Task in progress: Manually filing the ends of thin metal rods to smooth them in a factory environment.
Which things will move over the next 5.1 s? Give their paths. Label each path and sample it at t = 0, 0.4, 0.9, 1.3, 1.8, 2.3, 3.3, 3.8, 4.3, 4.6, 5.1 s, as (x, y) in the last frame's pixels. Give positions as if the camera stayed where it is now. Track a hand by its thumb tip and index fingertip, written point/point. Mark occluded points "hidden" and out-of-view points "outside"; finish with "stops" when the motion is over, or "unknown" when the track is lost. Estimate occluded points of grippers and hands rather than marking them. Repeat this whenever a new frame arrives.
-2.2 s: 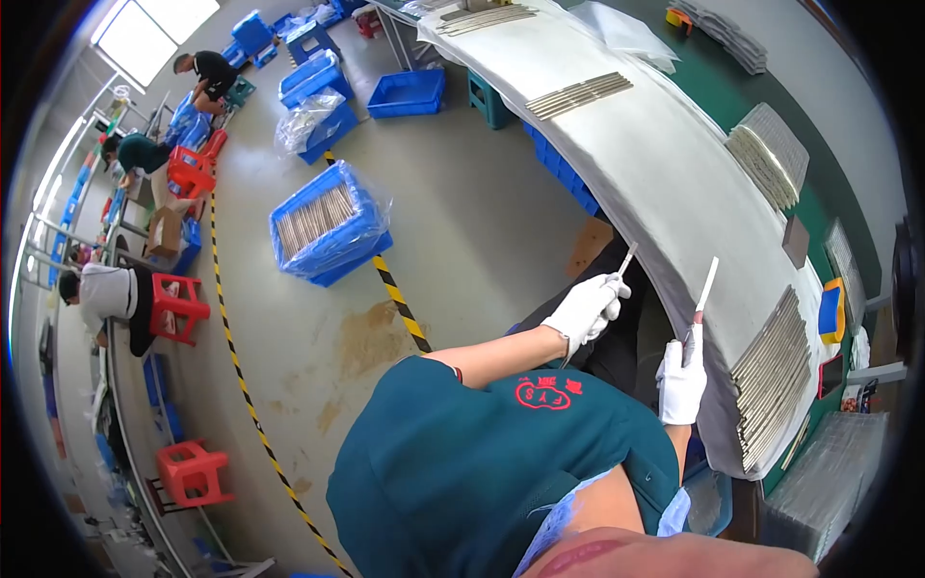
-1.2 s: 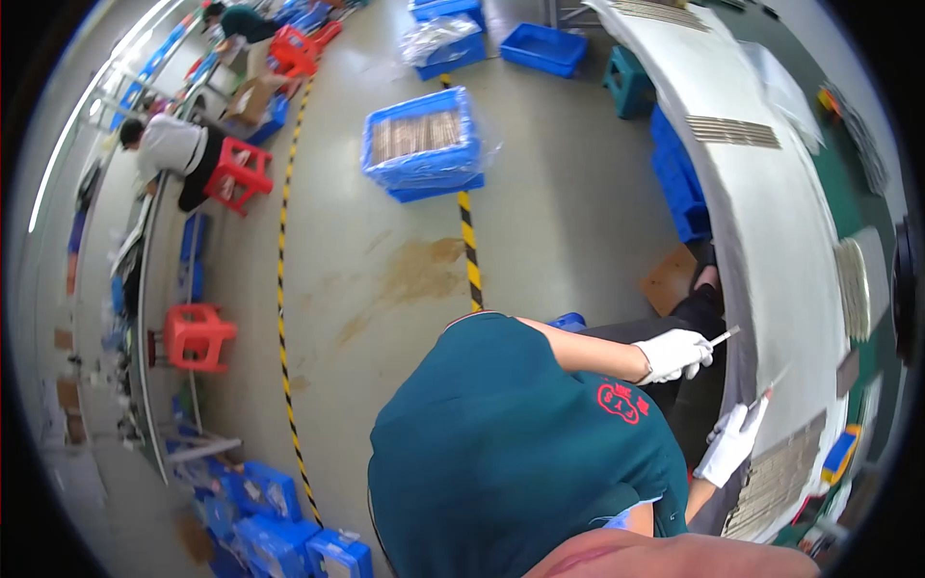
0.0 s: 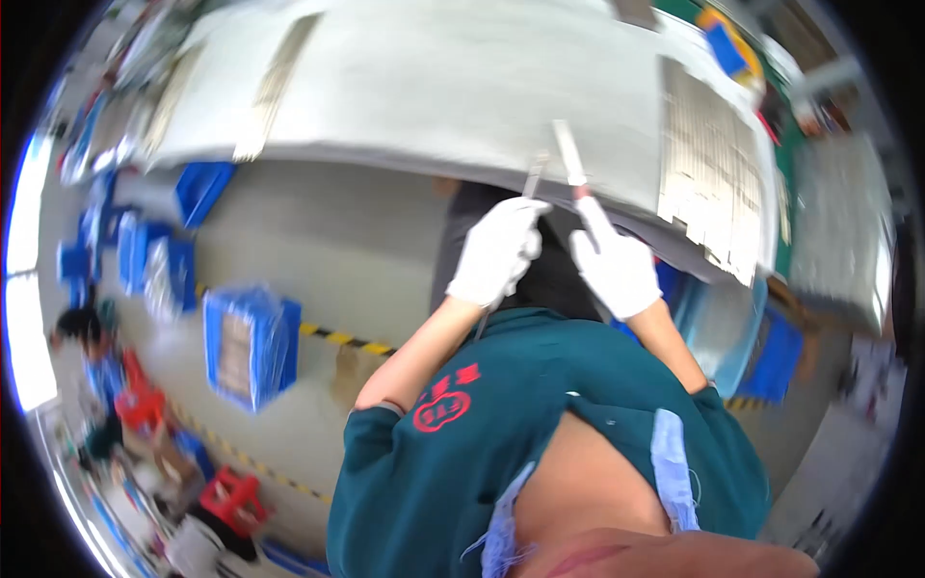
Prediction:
flat metal hand file: (575, 173) (570, 183) (558, 170) (552, 165) (554, 180) (561, 179) (730, 181) (772, 225) (662, 151) (593, 167) (589, 166)
thin metal rod: (506, 249) (515, 242) (512, 243) (509, 244) (512, 250) (514, 239) (662, 138) (751, 200) hidden hidden hidden
thin metal rod: hidden hidden hidden hidden hidden hidden hidden hidden (305, 63) (326, 70) (404, 93)
thin metal rod: hidden hidden hidden hidden hidden hidden hidden hidden (298, 60) (304, 67) (316, 68)
left hand: (533, 220)/(544, 213) (535, 211)/(539, 197) (531, 213)/(531, 195) (530, 212)/(531, 191) (531, 206)/(535, 191) (528, 204)/(535, 187) (551, 227)/(558, 171) (371, 161)/(356, 130) (311, 94)/(292, 83) (351, 59)/(338, 54) (424, 82)/(420, 77)
right hand: (577, 241)/(574, 202) (577, 251)/(577, 200) (579, 240)/(567, 184) (572, 237)/(557, 183) (567, 239)/(557, 184) (572, 244)/(567, 189) (680, 255)/(687, 248) (732, 233)/(742, 231) (646, 215)/(656, 165) (597, 228)/(599, 188) (595, 224)/(596, 179)

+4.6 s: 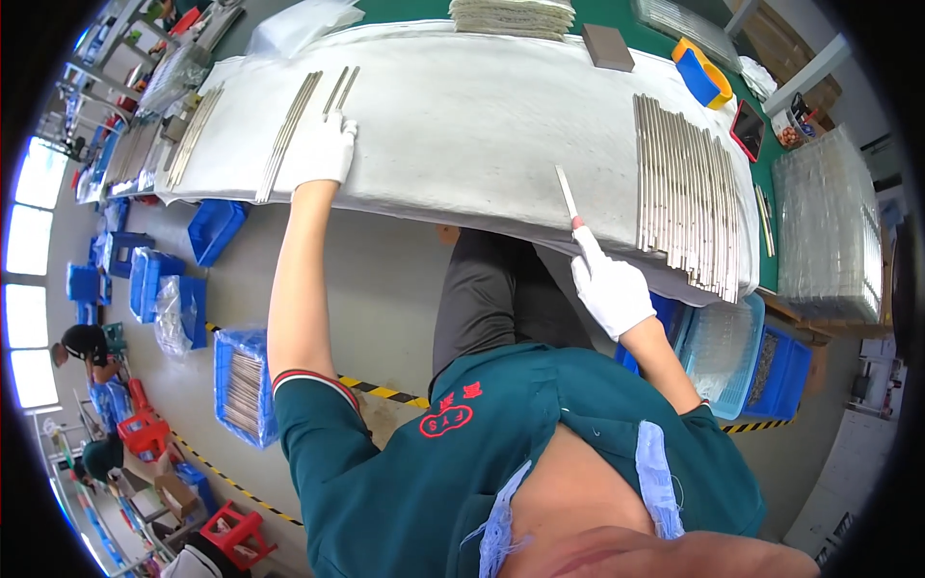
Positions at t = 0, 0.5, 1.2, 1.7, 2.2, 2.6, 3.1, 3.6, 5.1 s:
flat metal hand file: (572, 210) (569, 210) (589, 231) (545, 218) (560, 243) (555, 235) (574, 239) (556, 240) (580, 231)
thin metal rod: (331, 130) (401, 153) (463, 258) (454, 253) (454, 253) (454, 251) (461, 256) (462, 259) (516, 280)
left hand: (352, 121)/(341, 116) (417, 143)/(414, 137) (495, 246)/(496, 232) (487, 246)/(493, 224) (489, 247)/(492, 225) (488, 248)/(492, 222) (496, 244)/(495, 234) (500, 242)/(500, 242) (536, 245)/(542, 243)
right hand: (580, 265)/(579, 228) (579, 263)/(577, 220) (598, 283)/(596, 240) (570, 275)/(555, 233) (587, 294)/(572, 257) (580, 287)/(567, 247) (592, 297)/(581, 257) (580, 284)/(560, 243) (582, 286)/(582, 242)

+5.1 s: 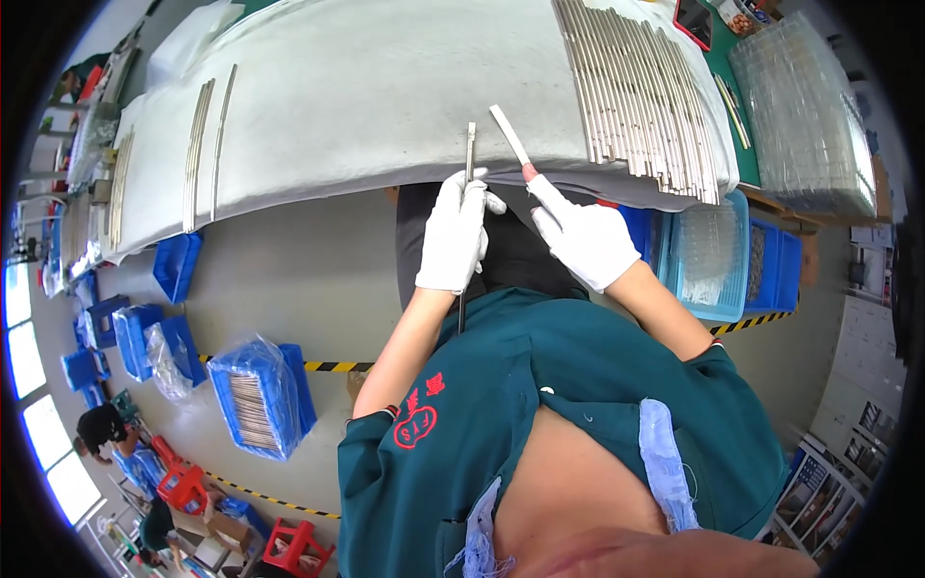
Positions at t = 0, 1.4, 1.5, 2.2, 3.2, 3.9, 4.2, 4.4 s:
flat metal hand file: (522, 156) (489, 160) (487, 154) (493, 158) (767, 115) (713, 127) (700, 103) (563, 94)
thin metal rod: (465, 227) (475, 236) (476, 237) (476, 232) (714, 88) hidden hidden hidden
thin metal rod: (220, 140) (220, 140) (220, 140) (220, 140) (220, 140) (242, 126) (275, 122) (359, 125)
left hand: (476, 183)/(484, 179) (476, 186)/(487, 179) (476, 185)/(486, 178) (474, 186)/(485, 175) (301, 142)/(267, 118) (250, 117)/(236, 112) (286, 108)/(283, 106) (366, 124)/(369, 112)
right hand: (540, 216)/(528, 168) (525, 211)/(495, 164) (526, 211)/(495, 163) (530, 216)/(502, 166) (740, 133)/(722, 115) (688, 172)/(693, 153) (680, 157)/(676, 118) (583, 169)/(575, 106)

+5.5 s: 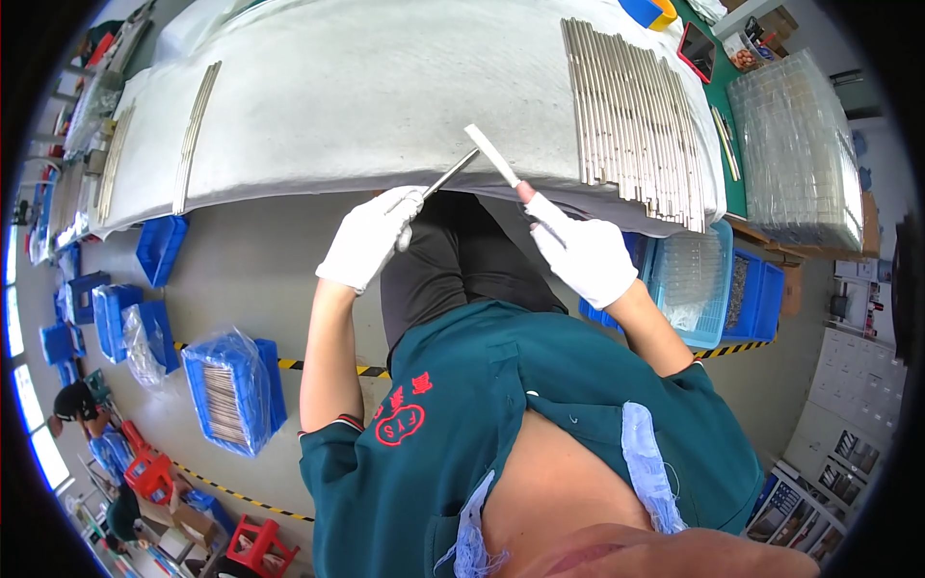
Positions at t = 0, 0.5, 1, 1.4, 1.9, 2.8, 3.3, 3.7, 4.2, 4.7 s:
flat metal hand file: (510, 175) (495, 180) (490, 161) (505, 159) (495, 184) (506, 146) (500, 170) (492, 155) (511, 144) (541, 138)
thin metal rod: (396, 221) (391, 220) (390, 222) (396, 220) (401, 223) (419, 226) (465, 247) (469, 246) (472, 238) (477, 233)
left hand: (414, 199)/(419, 200) (437, 198)/(432, 182) (438, 201)/(435, 181) (440, 197)/(437, 178) (441, 192)/(445, 189) (454, 205)/(461, 202) (482, 197)/(492, 187) (479, 195)/(489, 187) (481, 195)/(492, 187) (490, 216)/(501, 217)
right hand: (540, 231)/(524, 189) (534, 229)/(505, 189) (532, 219)/(505, 182) (529, 214)/(510, 169) (538, 237)/(512, 206) (534, 212)/(519, 184) (528, 227)/(508, 181) (523, 217)/(501, 162) (525, 209)/(516, 158) (540, 190)/(522, 166)

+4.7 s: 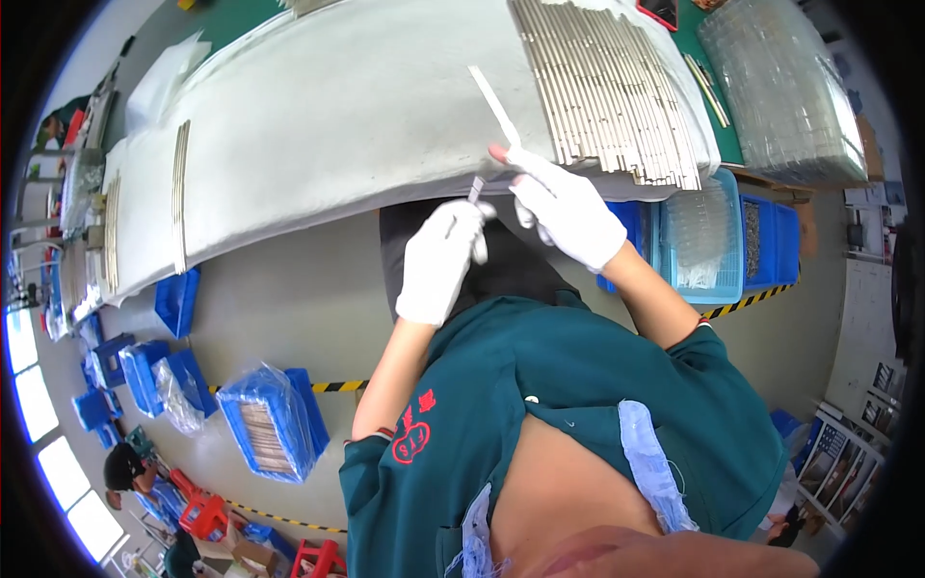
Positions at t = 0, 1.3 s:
flat metal hand file: (507, 127) (716, 112)
thin metal rod: (457, 240) (671, 99)
left hand: (472, 216)/(485, 215) (205, 173)/(198, 178)
right hand: (516, 181)/(495, 159) (687, 155)/(690, 138)

